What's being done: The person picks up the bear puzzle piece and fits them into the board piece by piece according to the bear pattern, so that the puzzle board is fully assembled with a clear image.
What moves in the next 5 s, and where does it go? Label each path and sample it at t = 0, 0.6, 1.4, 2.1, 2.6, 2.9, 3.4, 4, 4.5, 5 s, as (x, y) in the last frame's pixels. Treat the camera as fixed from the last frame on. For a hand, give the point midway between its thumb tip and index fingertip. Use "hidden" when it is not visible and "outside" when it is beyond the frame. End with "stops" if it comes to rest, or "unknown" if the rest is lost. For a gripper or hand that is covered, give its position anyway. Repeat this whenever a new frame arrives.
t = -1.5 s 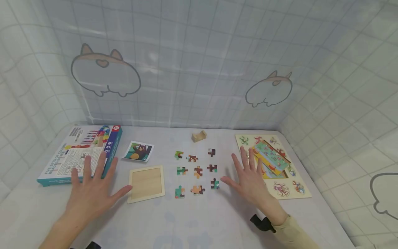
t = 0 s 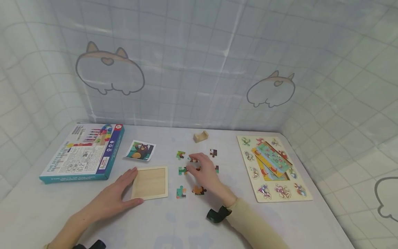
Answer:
light green corner puzzle piece: (181, 155) (181, 154) (179, 156) (180, 157) (180, 158) (180, 158) (176, 161) (163, 167) (150, 170) (146, 173)
right hand: (182, 162) (177, 156) (177, 157) (177, 158) (177, 159) (177, 158) (174, 160) (161, 166) (147, 170) (143, 174)

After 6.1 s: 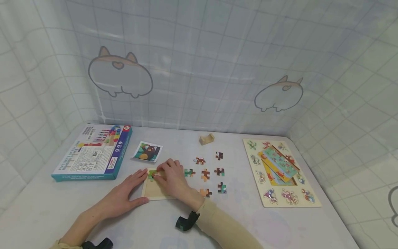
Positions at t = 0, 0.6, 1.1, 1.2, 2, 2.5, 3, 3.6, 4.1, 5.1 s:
right hand: (149, 175) (148, 175) (148, 175) (148, 174) (155, 175) (182, 166) (195, 162) stops

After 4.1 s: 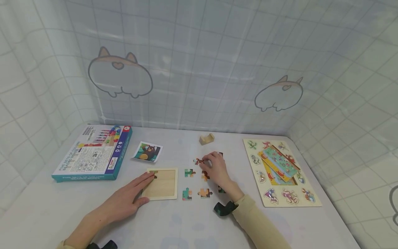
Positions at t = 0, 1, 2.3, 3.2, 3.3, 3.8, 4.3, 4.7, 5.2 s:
brown bear-face puzzle piece: (199, 161) (199, 161) (194, 162) (165, 170) (164, 170) (162, 173) stops
right hand: (195, 164) (197, 163) (191, 165) (161, 172) (159, 171) (158, 173) (157, 175) stops

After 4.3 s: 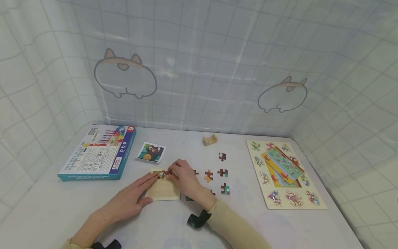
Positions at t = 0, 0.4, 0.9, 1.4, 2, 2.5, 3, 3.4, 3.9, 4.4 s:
left hand: (149, 189) (149, 189) (152, 188) (154, 188) (156, 188) (156, 188) stops
right hand: (161, 175) (160, 176) (160, 176) (162, 174) (163, 173) (164, 173) (164, 172) (164, 172) (181, 168) (200, 167)

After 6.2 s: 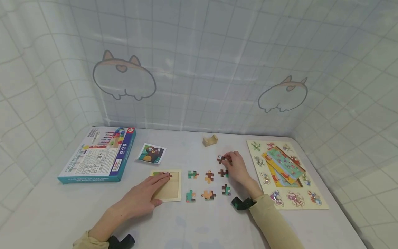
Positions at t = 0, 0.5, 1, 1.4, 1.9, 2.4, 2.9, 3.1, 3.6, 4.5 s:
dark brown and white corner puzzle piece: (221, 159) (219, 159) (210, 161) (202, 165) (183, 164) (175, 172) (174, 176) stops
right hand: (218, 160) (216, 159) (207, 162) (199, 166) (180, 164) (171, 173) (170, 176) stops

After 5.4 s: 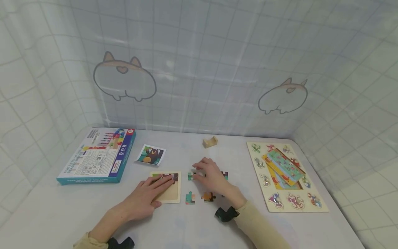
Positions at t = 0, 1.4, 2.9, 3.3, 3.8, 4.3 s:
teal and green edge puzzle piece: (192, 176) (192, 177) (161, 182) (159, 184) stops
left hand: (161, 192) (157, 192) (152, 190) (152, 189) (152, 194) (151, 194)
right hand: (186, 173) (187, 179) (157, 186) stops

